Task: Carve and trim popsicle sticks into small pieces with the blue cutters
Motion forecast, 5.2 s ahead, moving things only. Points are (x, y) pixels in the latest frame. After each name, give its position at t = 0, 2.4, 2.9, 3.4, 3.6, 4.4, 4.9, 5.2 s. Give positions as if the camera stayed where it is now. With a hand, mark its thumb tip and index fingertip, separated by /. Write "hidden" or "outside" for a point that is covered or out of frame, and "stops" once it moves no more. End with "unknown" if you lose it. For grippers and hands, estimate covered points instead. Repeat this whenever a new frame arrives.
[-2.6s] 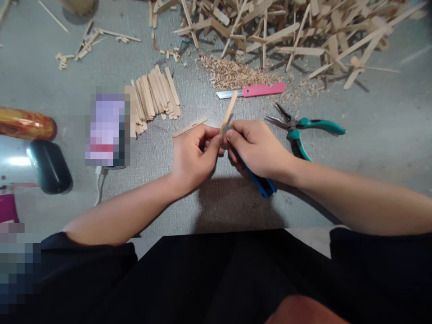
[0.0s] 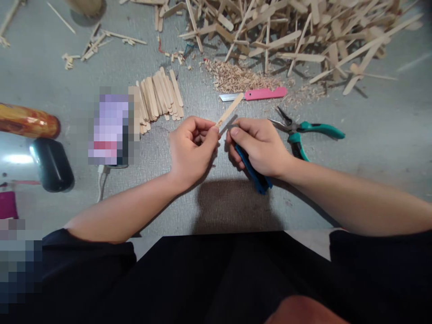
blue utility knife: (248, 165) (257, 120) (243, 184) (264, 121) (250, 120) (243, 131) (250, 121) (245, 121)
wooden popsicle stick: (227, 113) (216, 126) (214, 146) (206, 126) (207, 124) (218, 124) (215, 126) (214, 128)
right hand: (219, 125)/(231, 143) (232, 111)/(249, 125) (226, 146)/(243, 151) (242, 125)/(253, 99) (229, 133)/(232, 114) (218, 136)/(235, 127) (229, 120)/(242, 112) (228, 123)/(240, 115)

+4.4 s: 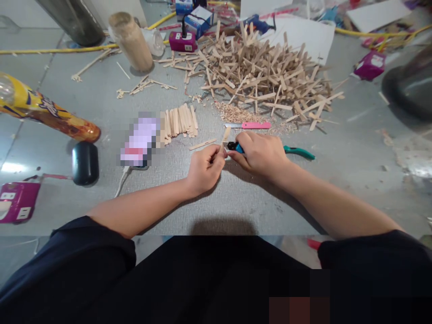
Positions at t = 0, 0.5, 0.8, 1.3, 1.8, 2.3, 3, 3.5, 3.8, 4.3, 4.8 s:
blue utility knife: (242, 148) (247, 142) (243, 142) (250, 145) (257, 148) (258, 147) (257, 147) (257, 151) (256, 151) (257, 152) (258, 149)
wooden popsicle stick: (225, 140) (222, 142) (221, 143) (223, 142) (224, 142) (223, 146) (224, 147) (222, 149) stops
left hand: (224, 152)/(223, 163) (221, 153)/(225, 160) (221, 152)/(224, 160) (218, 146)/(217, 158) (220, 145)/(219, 157) (220, 149)/(220, 158) (220, 149)/(219, 159) (220, 154)/(214, 165) (219, 155)/(213, 165) (220, 151)/(214, 162) (218, 151)/(213, 159)
right hand: (224, 149)/(236, 146) (232, 140)/(240, 136) (231, 142)/(239, 138) (228, 141)/(231, 153) (230, 149)/(233, 148) (225, 153)/(230, 153) (225, 154)/(230, 154) (223, 157)/(229, 155) (224, 155)/(228, 154) (225, 153)/(228, 149) (228, 154)/(230, 153)

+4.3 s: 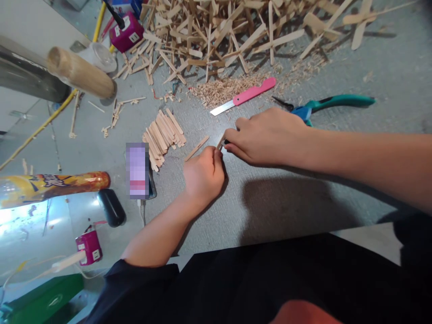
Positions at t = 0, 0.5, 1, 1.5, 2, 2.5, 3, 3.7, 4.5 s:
left hand: (218, 149)/(218, 162) (216, 149)/(217, 158) (216, 149)/(218, 158) (217, 148)/(219, 158) (218, 148)/(219, 157) (220, 151)/(218, 159) (221, 154)/(219, 162) (212, 143)/(217, 157) (208, 146)/(211, 161)

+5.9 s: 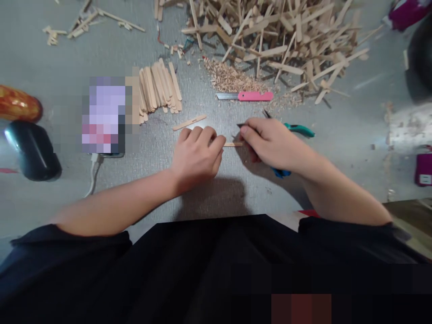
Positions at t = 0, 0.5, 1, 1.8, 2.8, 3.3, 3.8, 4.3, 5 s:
blue utility knife: (265, 153) (269, 168) (266, 187) (268, 185) (270, 188) (271, 190) (266, 190) (273, 192) (265, 167)
wooden popsicle stick: (228, 145) (233, 149) (235, 160) (234, 159) (234, 158) (235, 159) (236, 158) (236, 159) (234, 139)
left hand: (219, 147)/(218, 145) (223, 153)/(220, 160) (224, 163)/(222, 171) (226, 165)/(224, 173) (220, 161)/(223, 171) (220, 161)/(223, 171) (223, 160)/(223, 170) (221, 163)/(227, 171) (228, 147)/(217, 156)
right hand: (239, 126)/(247, 142) (250, 148)/(259, 161) (242, 164)/(249, 180) (240, 161)/(247, 176) unknown

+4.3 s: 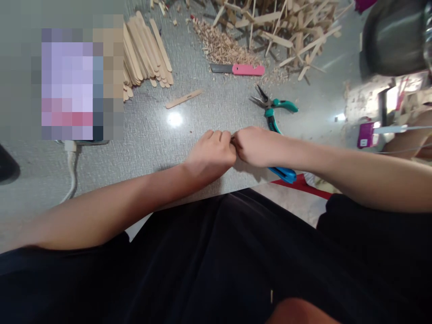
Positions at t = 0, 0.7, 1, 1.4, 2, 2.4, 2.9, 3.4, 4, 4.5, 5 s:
blue utility knife: (269, 164) (261, 142) (264, 122) (245, 150) (244, 152) (248, 151) (263, 145) (268, 141) (252, 147) (264, 144) (255, 147)
wooden popsicle stick: (233, 138) (231, 117) (211, 99) (222, 110) (223, 110) (225, 111) (226, 114) (227, 113) (222, 109) stops
left hand: (220, 143)/(223, 151) (225, 126)/(216, 136) (213, 110)/(203, 126) (229, 116)/(219, 124) (227, 122)/(220, 128) (229, 117)/(219, 130) (225, 115)/(215, 128) (227, 114)/(217, 128) (221, 113)/(214, 123) (227, 111)/(213, 125) (225, 114)/(214, 126)
right hand: (236, 150)/(241, 156) (238, 125)/(237, 130) (241, 108)/(236, 119) (223, 119)/(228, 131) (222, 121)/(230, 134) (219, 120)/(231, 133) (225, 121)/(236, 132) (229, 121)/(240, 131) (217, 113)/(225, 124) (227, 114)/(235, 125) (221, 113)/(227, 127)

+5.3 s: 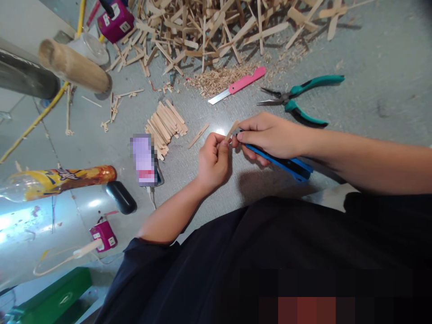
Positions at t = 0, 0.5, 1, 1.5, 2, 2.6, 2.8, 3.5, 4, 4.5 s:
blue utility knife: (273, 157) (273, 154) (274, 157) (279, 153) (273, 156) (273, 158) (273, 160) (268, 151) (262, 144) (266, 156)
left hand: (228, 139)/(228, 147) (229, 136)/(229, 146) (229, 139)/(229, 147) (229, 138)/(232, 147) (227, 139)/(233, 142) (229, 142)/(233, 144) (230, 144)/(232, 143) (227, 138)/(231, 142) (216, 132)/(222, 139) (221, 135)/(221, 141)

